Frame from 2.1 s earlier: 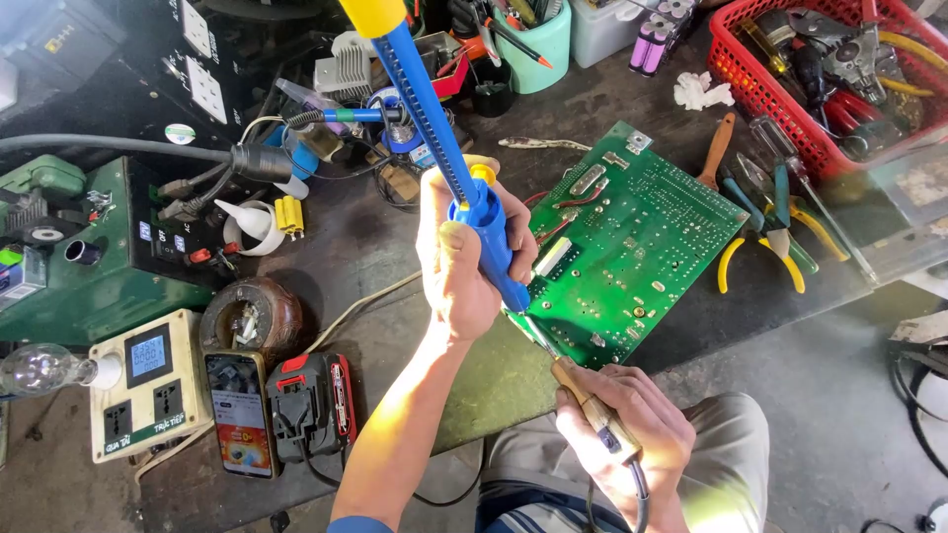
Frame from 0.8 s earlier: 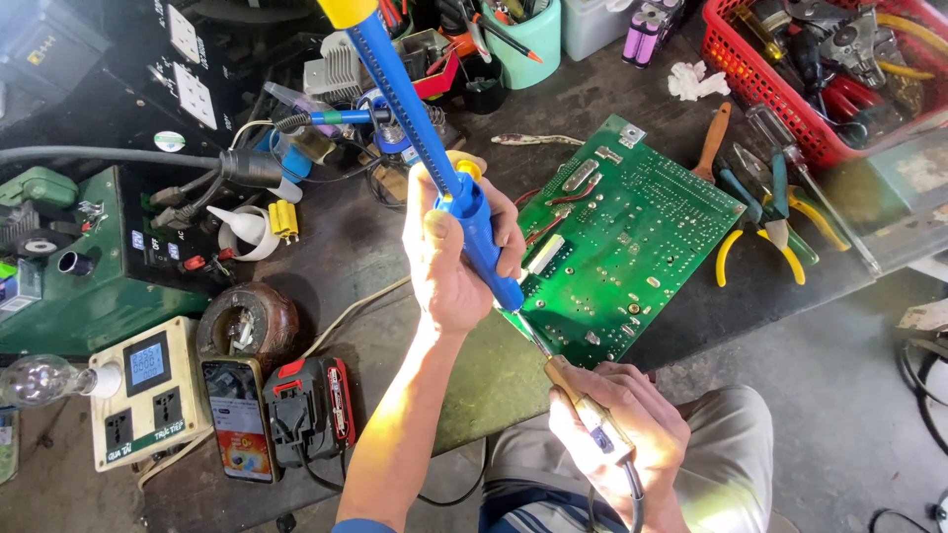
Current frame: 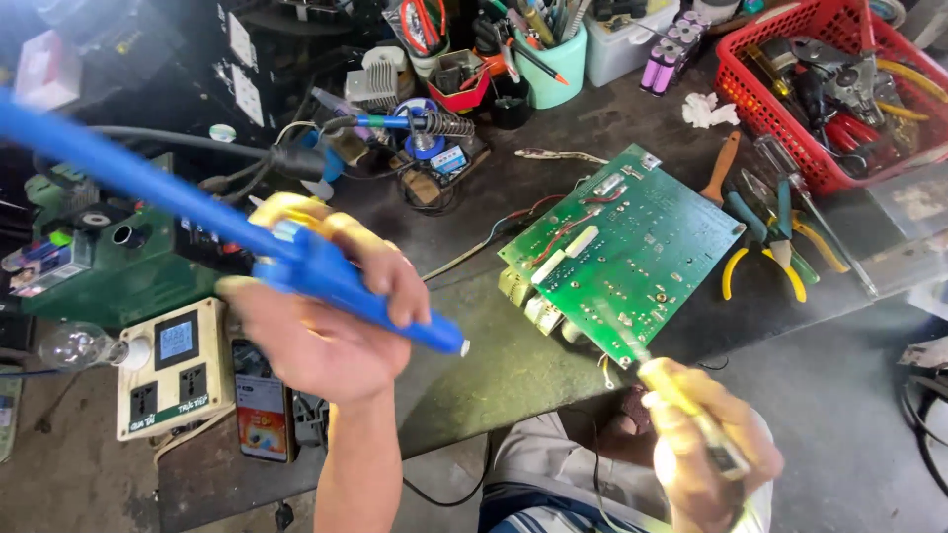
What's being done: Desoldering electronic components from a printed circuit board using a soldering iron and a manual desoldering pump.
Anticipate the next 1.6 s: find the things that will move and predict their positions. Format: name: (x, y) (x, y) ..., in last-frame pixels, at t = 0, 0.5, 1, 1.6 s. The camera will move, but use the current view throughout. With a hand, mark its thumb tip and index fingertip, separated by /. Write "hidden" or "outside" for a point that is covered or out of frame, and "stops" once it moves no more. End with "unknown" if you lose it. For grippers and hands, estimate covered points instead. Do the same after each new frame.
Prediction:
blue and yellow desoldering pump: (289, 255) (598, 489) (638, 507) (664, 517)
yellow-handled soldering iron: (681, 403) (835, 444) (783, 459) (756, 449)
left hand: (255, 295)/(359, 236) (605, 516)/(583, 461) (616, 492)/(610, 464) (668, 476)/(647, 472)
right hand: (669, 410)/(680, 378) (896, 503)/(855, 452) (821, 479)/(745, 461) (737, 486)/(747, 465)

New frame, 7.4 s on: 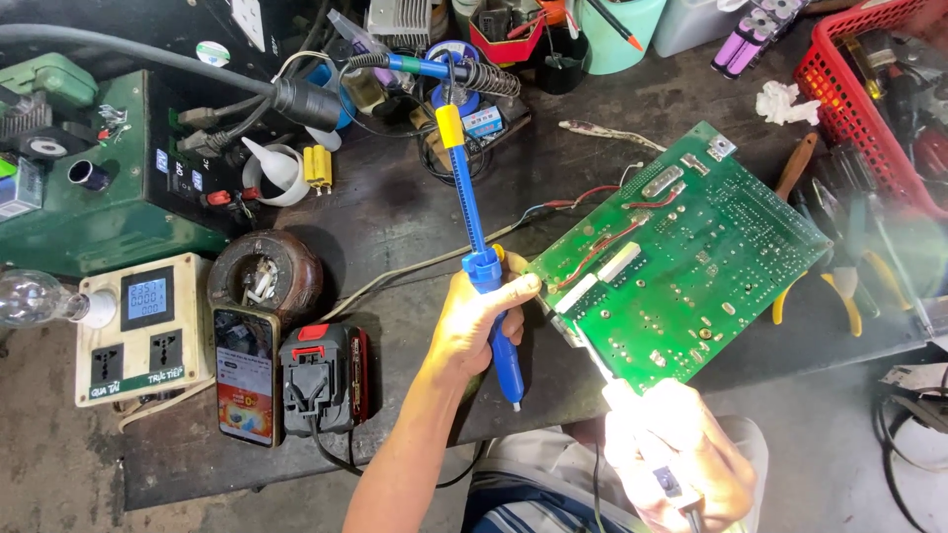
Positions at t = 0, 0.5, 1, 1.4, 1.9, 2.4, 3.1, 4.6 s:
blue and yellow desoldering pump: (481, 264) (481, 265) (478, 261) (459, 294) (593, 260) (595, 217) (593, 205) (552, 178)
left hand: (536, 280)/(531, 275) (534, 280)/(528, 274) (538, 280)/(521, 265) (469, 336)/(474, 249) (594, 302)/(610, 218) (594, 245)/(613, 189) (587, 226)/(617, 180) (527, 194)/(582, 164)

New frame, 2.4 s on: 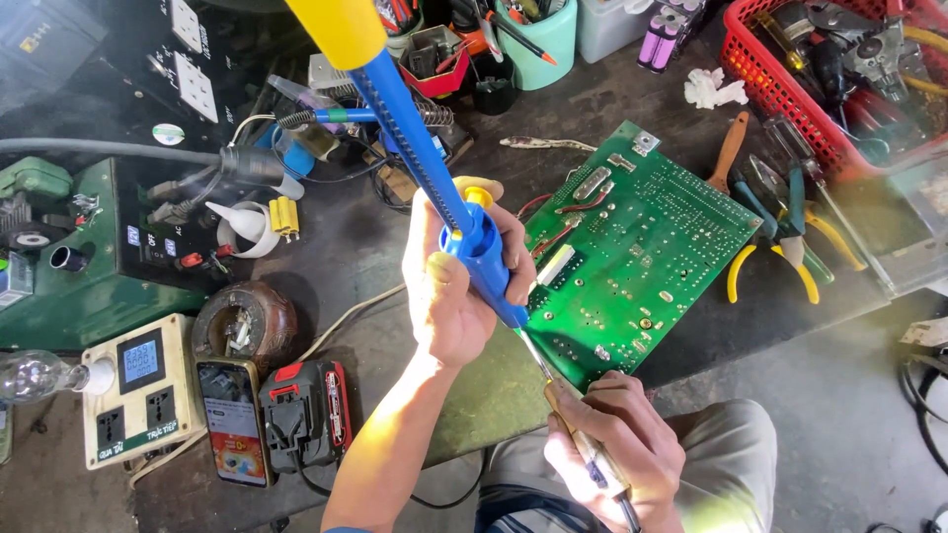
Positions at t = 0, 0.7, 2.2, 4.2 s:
blue and yellow desoldering pump: (465, 232) (467, 221) (432, 202) (508, 409)
yellow-handled soldering iron: (576, 425) (575, 421) (585, 421) (859, 432)
left hand: (449, 259)/(492, 202) (449, 243)/(497, 194) (405, 221)/(464, 184) (510, 394)/(510, 394)
right hand: (548, 416)/(560, 399) (543, 410)/(556, 390) (564, 410)/(565, 394) (873, 470)/(819, 443)

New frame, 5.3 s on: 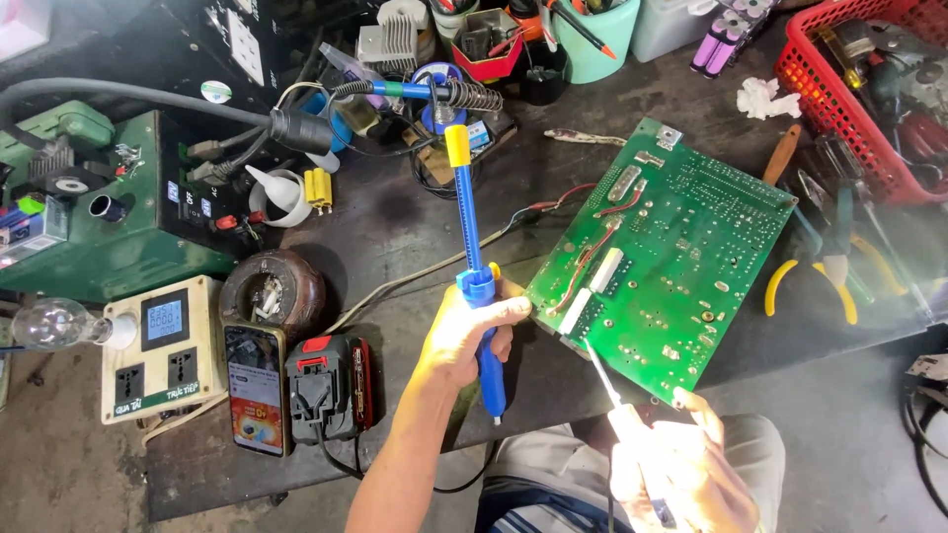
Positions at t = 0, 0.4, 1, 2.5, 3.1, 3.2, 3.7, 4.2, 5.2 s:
blue and yellow desoldering pump: (477, 281) (479, 283) (479, 285) (483, 289) (428, 281) (409, 322) (630, 285) (619, 250) (551, 222)
yellow-handled soldering iron: (634, 444) (636, 439) (645, 443) (651, 438) (657, 444) (654, 446) (661, 458) (668, 462) (690, 463)
left hand: (529, 302)/(522, 300) (531, 307)/(516, 307) (536, 312)/(514, 311) (536, 326)/(519, 318) (461, 318)/(468, 277) (389, 364)/(451, 288) (633, 344)/(643, 260) (615, 282)/(634, 225) (529, 243)/(576, 213)
right hand: (633, 444)/(644, 447) (626, 440)/(642, 448) (643, 441)/(650, 435) (642, 416)/(647, 419) (663, 440)/(646, 419) (683, 448)/(642, 421) (636, 453)/(651, 439) (644, 457)/(652, 434) (668, 435)/(687, 469)

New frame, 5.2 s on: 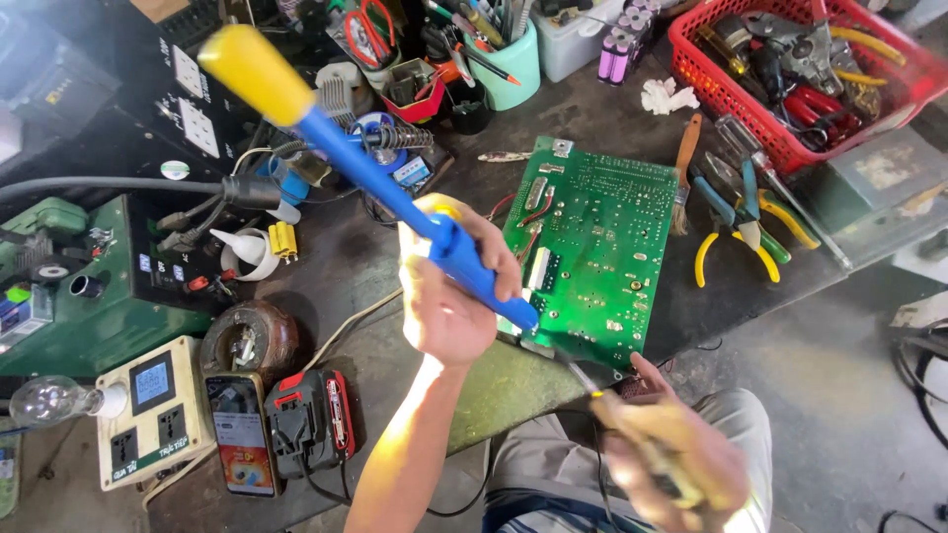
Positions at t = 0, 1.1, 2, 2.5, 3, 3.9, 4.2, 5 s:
blue and yellow desoldering pump: (438, 237) (628, 479) (416, 304) (428, 302) stops
yellow-handled soldering iron: (634, 435) (843, 417) (675, 383) (625, 392) (611, 389) (596, 387) (588, 386) (600, 388)
left hand: (417, 257)/(464, 226) (610, 482)/(602, 449) (463, 298)/(458, 318) (477, 312)/(465, 312) (480, 315)/(471, 313) (480, 319)/(471, 315) (478, 317)/(465, 325) (480, 321)/(473, 318)
right hand: (613, 413)/(632, 441) (855, 513)/(824, 443) (664, 383)/(681, 368) (628, 388)/(617, 386) (599, 399)/(614, 376) (605, 407)/(594, 375) (598, 416)/(579, 378) (581, 394)/(590, 394)

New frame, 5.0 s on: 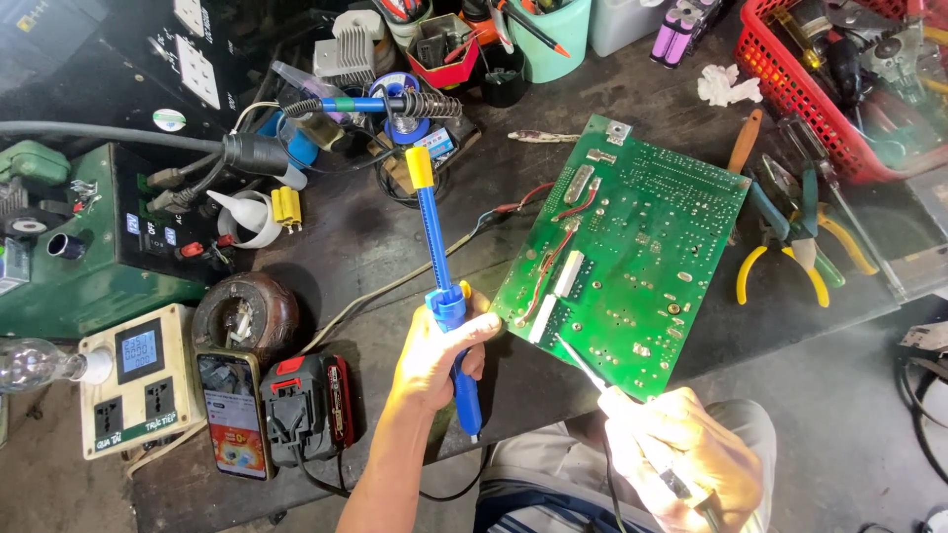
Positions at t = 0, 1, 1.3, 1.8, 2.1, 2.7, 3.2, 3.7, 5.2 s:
blue and yellow desoldering pump: (446, 302) (446, 303) (445, 300) (447, 300) (448, 300) (452, 299) (451, 297) (444, 299) (503, 286)
yellow-handled soldering iron: (635, 426) (635, 427) (641, 421) (671, 390) (666, 395) (650, 421) (621, 434) (602, 439) (612, 443)
green printed circuit board: (621, 258) (621, 257) (620, 255) (621, 255) (622, 255) (625, 257) (625, 255) (620, 257) (655, 268)
left hand: (497, 325)/(489, 319) (498, 323)/(484, 323) (498, 319)/(483, 320) (496, 320)/(483, 321) (498, 320)/(483, 314) (500, 322)/(488, 319) (500, 322)/(486, 316) (496, 319)/(481, 308) (484, 329)/(521, 250)
right hand: (613, 430)/(624, 431) (608, 438)/(622, 405) (615, 429)/(623, 402) (645, 397)/(650, 367) (640, 402)/(649, 374) (625, 428)/(638, 402) (593, 423)/(610, 422) (582, 421)/(597, 428) (581, 428)/(598, 434)

